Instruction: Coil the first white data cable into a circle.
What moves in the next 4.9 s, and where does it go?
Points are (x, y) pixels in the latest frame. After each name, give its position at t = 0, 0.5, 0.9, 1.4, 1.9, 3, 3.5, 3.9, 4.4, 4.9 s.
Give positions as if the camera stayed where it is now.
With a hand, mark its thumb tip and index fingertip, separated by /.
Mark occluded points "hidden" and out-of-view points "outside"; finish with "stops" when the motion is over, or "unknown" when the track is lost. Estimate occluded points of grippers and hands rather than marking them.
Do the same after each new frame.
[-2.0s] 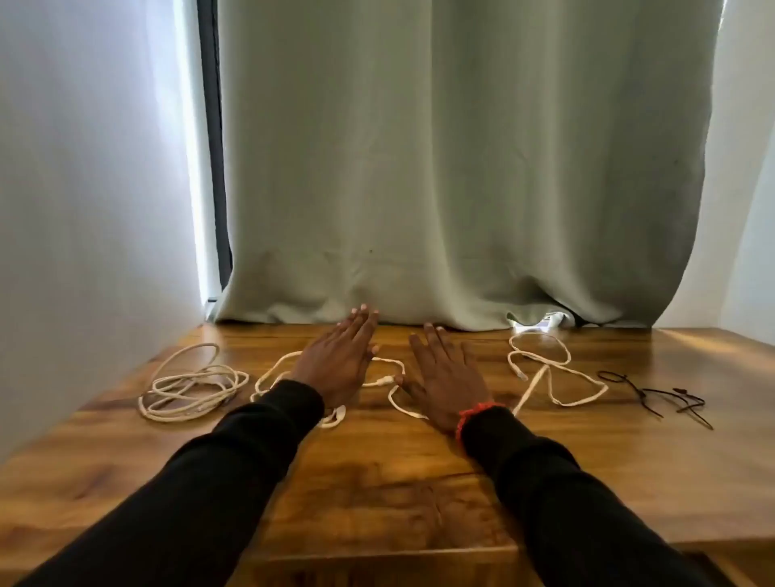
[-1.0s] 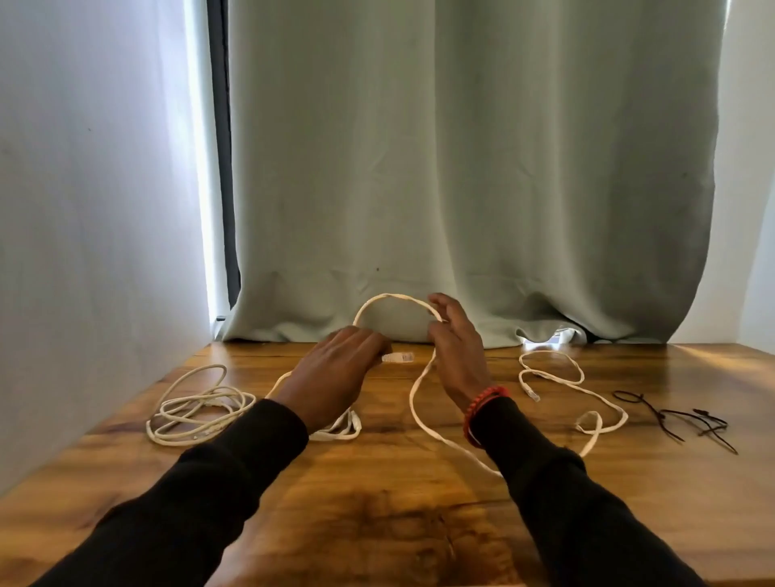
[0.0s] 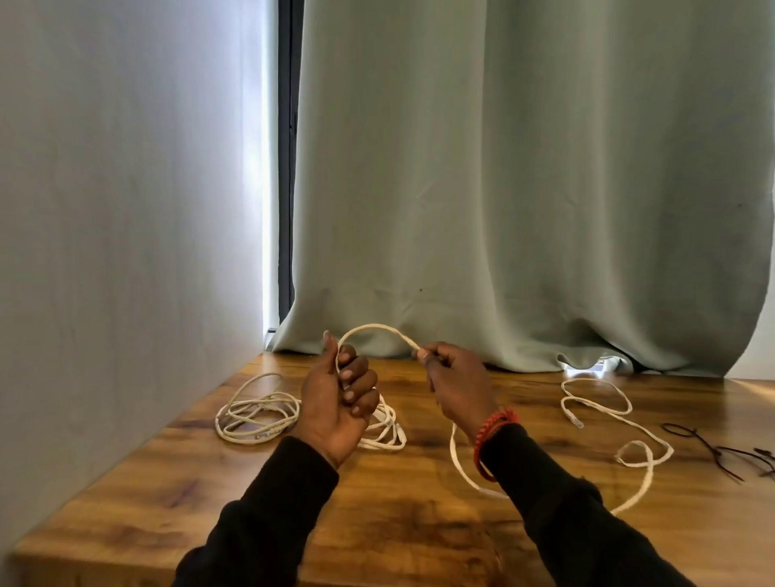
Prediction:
white data cable: (472, 482) (564, 487) (401, 366) (427, 377) (416, 362) (402, 416) (433, 419) (416, 390) (381, 382) (389, 395)
left hand: (330, 331)/(347, 358) (341, 322)/(361, 340) (389, 363)/(417, 372) (393, 360)/(378, 396) (329, 354)/(320, 381) (397, 361)/(402, 391) (426, 375)/(421, 416) (390, 364)/(381, 392) (346, 353)/(347, 377) (367, 354)/(370, 380)
right hand: (421, 349)/(410, 354) (405, 467)/(394, 443) (378, 361)/(379, 381) (417, 366)/(429, 368) (461, 395)/(448, 376) (379, 432)/(393, 408) (423, 382)/(453, 374) (458, 392)/(459, 384) (448, 402)/(444, 381) (422, 423)/(401, 408)

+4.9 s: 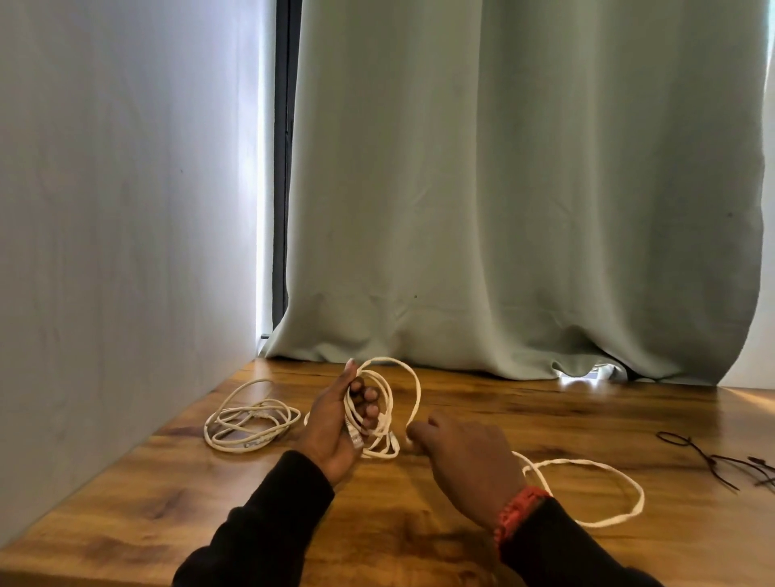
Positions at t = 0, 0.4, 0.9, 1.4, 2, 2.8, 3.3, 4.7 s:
white data cable: (383, 402) (384, 400) (413, 422) (394, 398) (381, 394) (407, 425) (406, 425) (336, 397)
left hand: (360, 360)/(363, 387) (375, 363)/(394, 390) (402, 374)/(409, 417) (370, 369)/(355, 394) (351, 356)/(350, 385) (408, 388)/(419, 407) (394, 377)/(376, 409) (299, 349)/(306, 381)
right hand: (416, 431)/(395, 416) (393, 421)/(374, 414) (412, 393)/(434, 386) (464, 392)/(464, 395) (425, 439)/(404, 421) (389, 423)/(404, 400) (442, 390)/(460, 392) (399, 438)/(392, 429)

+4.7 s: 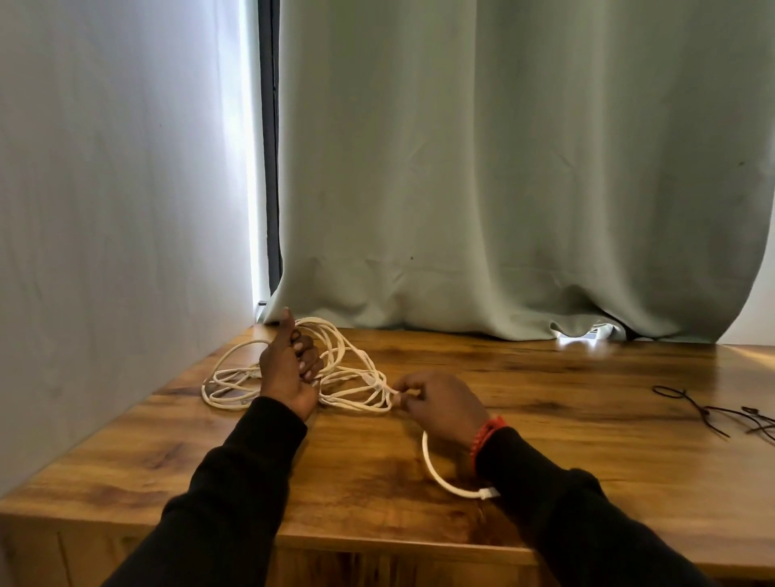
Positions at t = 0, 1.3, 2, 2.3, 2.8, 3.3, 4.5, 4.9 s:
white data cable: (329, 353) (385, 377) (384, 377) (366, 363) (353, 355) (376, 354) (384, 398) (411, 374)
left hand: (290, 307)/(298, 338) (411, 346)/(396, 377) (398, 359)/(388, 367) (348, 314)/(342, 347) (330, 307)/(325, 337) (363, 315)/(366, 344) (373, 310)/(405, 344) (419, 352)/(425, 350)
right hand: (393, 392)/(386, 385) (427, 354)/(407, 314) (411, 358)/(420, 363) (423, 367)/(410, 355) (399, 396)/(393, 384) (368, 397)/(348, 388) (382, 353)/(378, 344) (419, 330)/(417, 336)

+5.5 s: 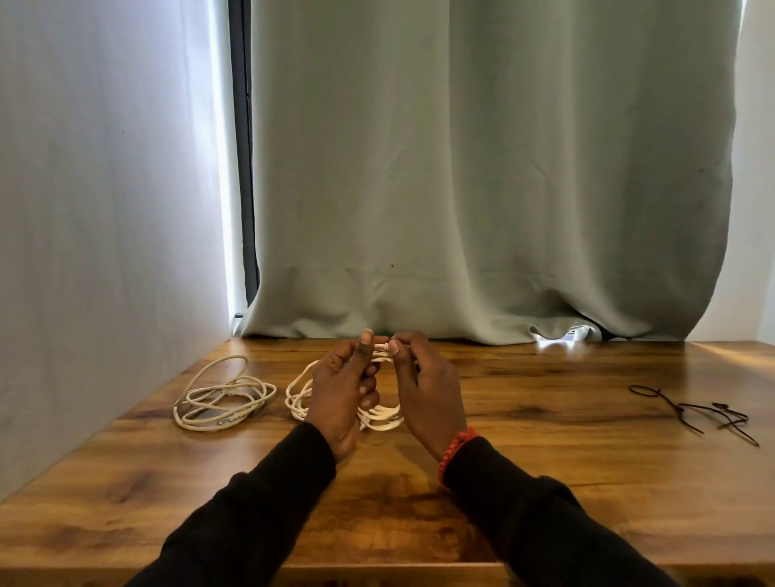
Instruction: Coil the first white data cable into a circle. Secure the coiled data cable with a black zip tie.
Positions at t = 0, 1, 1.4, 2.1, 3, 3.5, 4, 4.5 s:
white data cable: (381, 387) (381, 382) (387, 392) (527, 385) (487, 373) (385, 370) (354, 368) (355, 374)
black zip tie: (666, 401) (666, 401) (666, 401) hidden (617, 369) (466, 338) (373, 347) (348, 353)
left hand: (369, 334)/(384, 346) (370, 320)/(378, 358) (389, 350)/(386, 365) (514, 341)/(510, 354) (472, 332)/(471, 344) (369, 328)/(364, 345) (328, 325)/(330, 349) (339, 323)/(342, 353)
right hand: (395, 341)/(389, 346) (391, 354)/(385, 342) (406, 353)/(399, 361) (600, 346)/(596, 351) (638, 387)/(641, 380) (473, 341)/(453, 338) (401, 336)/(375, 340) (370, 352)/(365, 343)

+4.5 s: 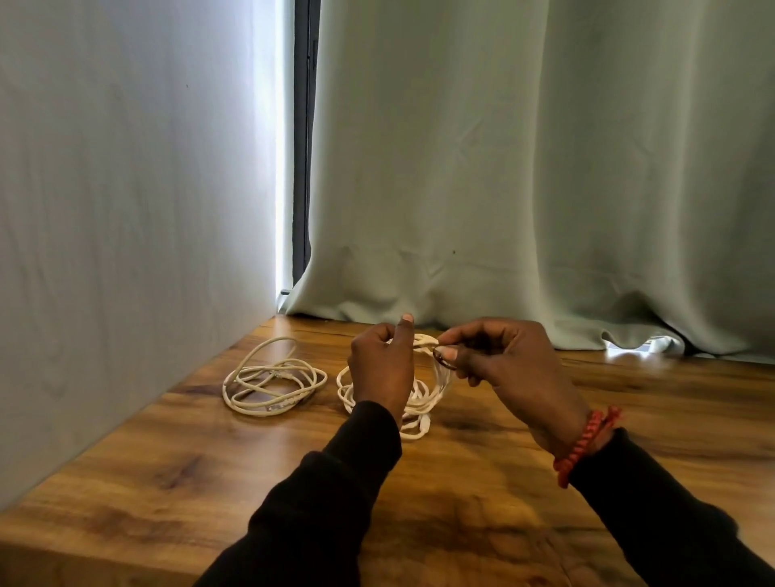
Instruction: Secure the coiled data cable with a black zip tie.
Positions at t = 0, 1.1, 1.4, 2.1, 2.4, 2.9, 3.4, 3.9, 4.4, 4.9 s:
white data cable: (421, 373) (448, 384) (446, 385) (437, 365) (444, 368) (431, 380) (435, 376) (436, 379) (452, 398) (477, 403)
black zip tie: (443, 357) (482, 371) (453, 341) (453, 339) (453, 338) (453, 336) (442, 338) (465, 356) (487, 375) (510, 394)
left hand: (406, 313)/(408, 348) (426, 321)/(435, 334) (423, 323)/(429, 344) (418, 333)/(422, 347) (425, 326)/(432, 344) (431, 319)/(435, 346) (421, 313)/(430, 335) (434, 319)/(444, 343) (454, 325)/(461, 356) (478, 357)/(475, 365)
right hand: (447, 352)/(442, 340) (452, 341)/(442, 330) (457, 321)/(456, 320) (429, 381)/(422, 351) (431, 369)/(422, 359) (437, 379)/(429, 356) (440, 362)/(444, 362) (448, 389)/(440, 374) (452, 356)/(454, 346) (475, 348)/(479, 339)

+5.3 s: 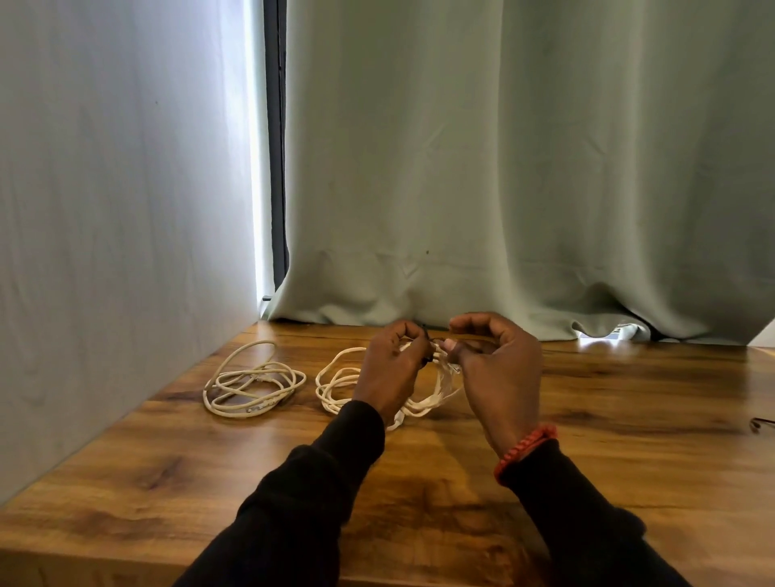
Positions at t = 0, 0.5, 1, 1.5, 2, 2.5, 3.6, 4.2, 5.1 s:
white data cable: (434, 380) (429, 367) (433, 369) (435, 376) (443, 391) (440, 398) (452, 404) (432, 400) (429, 384)
black zip tie: (434, 349) (423, 386) (432, 367) (431, 354) (445, 350) (446, 346) (463, 346) (439, 345) (427, 355)
left hand: (424, 339)/(431, 347) (411, 332)/(422, 331) (427, 330)/(424, 336) (432, 334)/(433, 337) (441, 341)/(445, 351) (439, 337)/(442, 352) (460, 357)/(460, 354) (427, 346)/(426, 353) (434, 333)/(418, 343)
right hand: (448, 343)/(453, 321) (418, 374)/(445, 353) (427, 362)/(449, 341) (428, 354)/(421, 353) (446, 345)/(443, 324) (444, 333)/(443, 323) (461, 320)/(462, 324) (434, 348)/(432, 344) (428, 362)/(425, 344)

